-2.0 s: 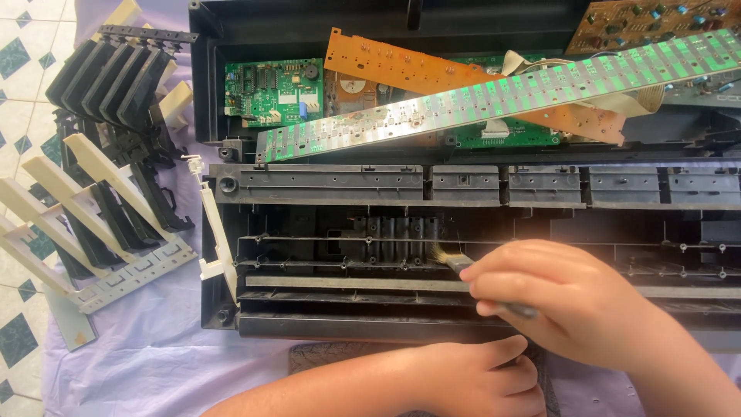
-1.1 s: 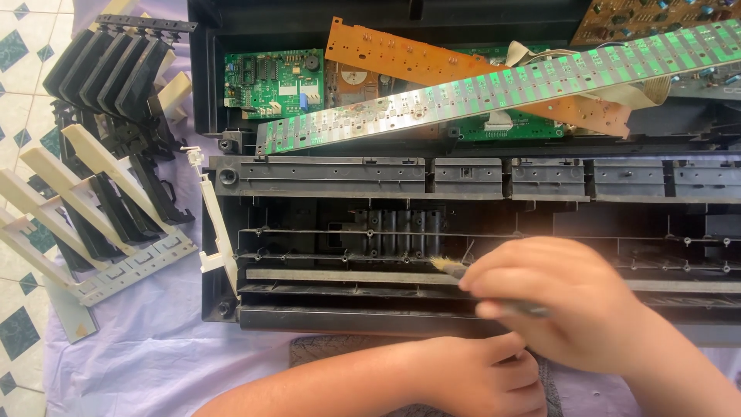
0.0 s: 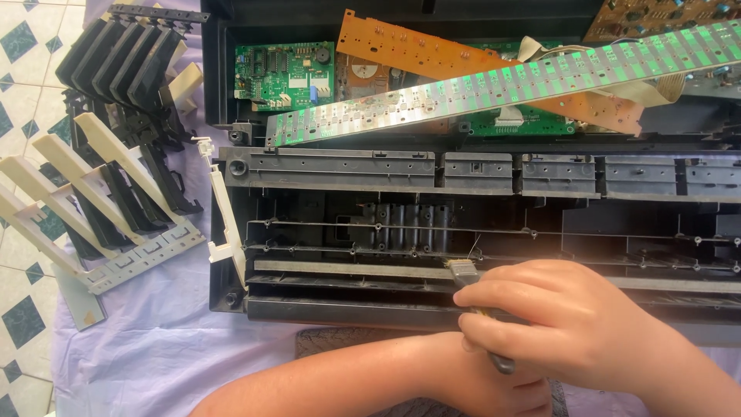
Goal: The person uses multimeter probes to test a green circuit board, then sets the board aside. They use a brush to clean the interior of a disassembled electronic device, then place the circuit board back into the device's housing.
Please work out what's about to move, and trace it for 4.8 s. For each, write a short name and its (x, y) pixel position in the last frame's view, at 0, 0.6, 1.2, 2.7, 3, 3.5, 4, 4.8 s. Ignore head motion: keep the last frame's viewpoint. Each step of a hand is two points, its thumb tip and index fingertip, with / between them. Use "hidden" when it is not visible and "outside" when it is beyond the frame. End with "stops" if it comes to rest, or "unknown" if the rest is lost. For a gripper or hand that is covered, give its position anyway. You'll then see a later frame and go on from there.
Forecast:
small paintbrush with dark handle: (479, 305) (535, 311) (499, 295) (502, 299) (545, 327) (552, 328) (601, 315) (551, 339)
left hand: (545, 390)/(527, 391) (548, 401)/(523, 394) (551, 404)/(524, 392) (542, 395)/(523, 392) stops
right hand: (485, 321)/(477, 325) (538, 339)/(532, 319) (526, 311)/(497, 314) (511, 332)/(506, 311) (584, 387)/(545, 329) (582, 380)/(548, 334) (647, 348)/(597, 308) (588, 376)/(576, 368)

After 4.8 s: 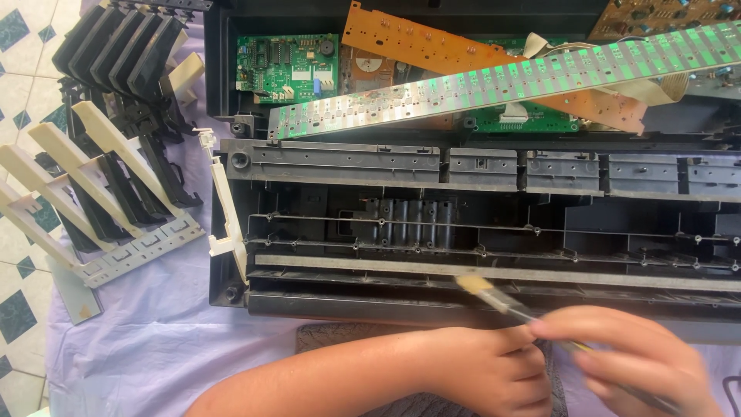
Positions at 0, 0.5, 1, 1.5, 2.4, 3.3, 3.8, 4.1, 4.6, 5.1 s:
small paintbrush with dark handle: (553, 334) (623, 321) (608, 313) (566, 310) (703, 292) (690, 310) (678, 320) outside outside outside
left hand: (545, 393)/(528, 388) (546, 387)/(519, 387) (547, 389)/(521, 387) (550, 386)/(529, 386) (549, 387)/(520, 387) (537, 380)/(530, 386) (537, 378)/(534, 390) (543, 384)/(534, 388) (547, 386)/(545, 393) (549, 389)/(559, 397)
right hand: (591, 370)/(578, 362) (635, 326)/(619, 321) (664, 351)/(596, 311) (586, 358)/(576, 349) (728, 302)/(721, 279) (715, 343)/(693, 331) (670, 336)/(641, 336) outside outside outside/(735, 355)

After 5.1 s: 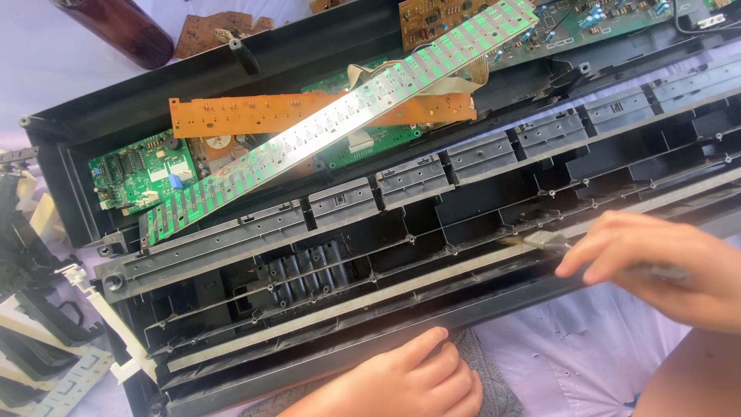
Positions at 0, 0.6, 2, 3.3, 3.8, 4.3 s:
small paintbrush with dark handle: (591, 254) (655, 199) (649, 209) (635, 223) (650, 218) (589, 238)
right hand: (613, 274)/(589, 285) (645, 195)/(656, 190) (638, 201)/(643, 209) (617, 227)/(619, 222) (639, 210)/(631, 209) (578, 243)/(566, 238)

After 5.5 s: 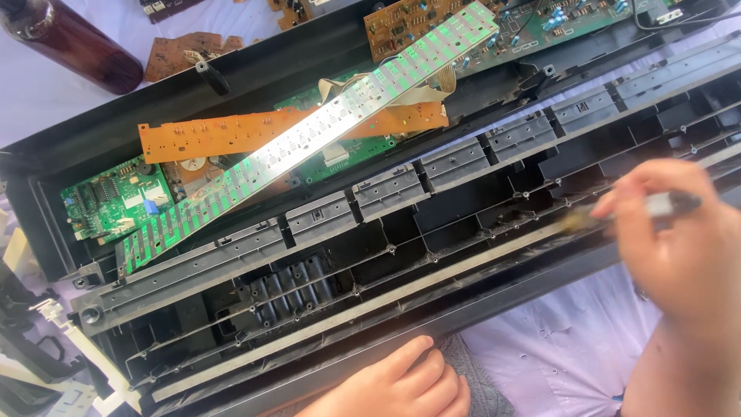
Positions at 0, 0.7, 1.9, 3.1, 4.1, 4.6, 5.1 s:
small paintbrush with dark handle: (628, 212) (603, 231) (580, 244) (702, 207) (668, 183) outside outside
left hand: (450, 381)/(450, 380) (450, 381)/(450, 379) (461, 387)/(460, 381) (621, 350)/(622, 334) (584, 327)/(596, 324) (583, 328)/(592, 321) (584, 329)/(587, 321)
right hand: (628, 181)/(631, 182) (593, 218)/(580, 230) (577, 238)/(558, 249) (692, 203)/(667, 224) (655, 155)/(643, 179) outside outside

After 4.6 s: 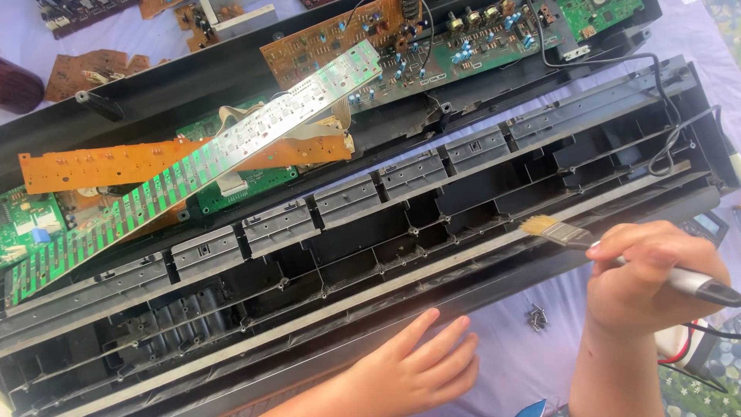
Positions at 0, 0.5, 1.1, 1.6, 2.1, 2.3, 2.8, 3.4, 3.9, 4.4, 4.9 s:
small paintbrush with dark handle: (619, 258) (611, 259) (504, 294) (516, 299) (450, 323) (449, 321) (402, 329) (305, 400) (454, 378) outside (417, 403)
left hand: (458, 368)/(468, 361) (459, 369)/(465, 360) (440, 381)/(454, 385) (439, 384)/(444, 390) (445, 387)/(443, 392) (450, 393)/(440, 399) (460, 409)/(449, 416) outside/(493, 392) outside outside outside
right hand: (671, 244)/(648, 254) (641, 243)/(621, 250) (489, 310)/(495, 314) (508, 302)/(505, 312) (448, 348)/(461, 354) (438, 337)/(452, 344) (374, 345)/(394, 341) outside (456, 365)/(435, 362) outside (471, 384)/(442, 408)

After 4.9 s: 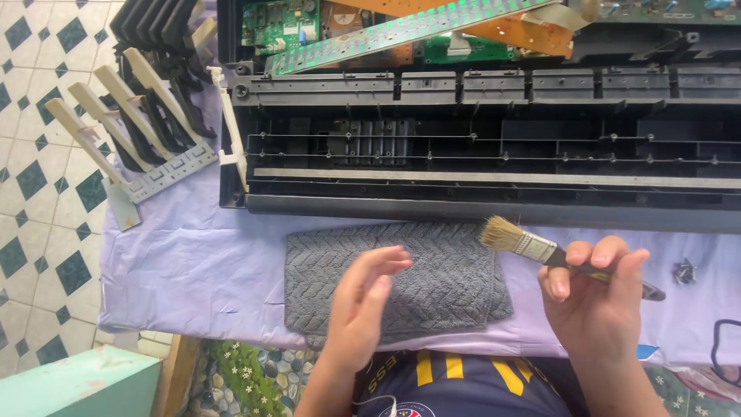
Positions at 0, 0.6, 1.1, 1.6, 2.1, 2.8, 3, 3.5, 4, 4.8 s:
small paintbrush with dark handle: (570, 261) (569, 272) (569, 245) (418, 183) (423, 196) (384, 176) (341, 179) (293, 169) (297, 156) (316, 153)
left hand: (386, 275)/(404, 251) (440, 263)/(487, 235) (380, 260)/(424, 216) (353, 229)/(361, 203) (339, 226)/(349, 204) (331, 224)/(343, 204) (323, 222)/(337, 204) (321, 226)/(331, 205) (319, 228)/(339, 209) (338, 245)/(352, 235)
right hand: (642, 255)/(600, 267) (632, 260)/(590, 274) (633, 239)/(593, 243) (412, 197)/(396, 190) (413, 217)/(410, 210) (375, 189)/(375, 177) (339, 193)/(334, 188) (286, 176)/(289, 175) (301, 167)/(286, 172) (315, 169)/(313, 172)

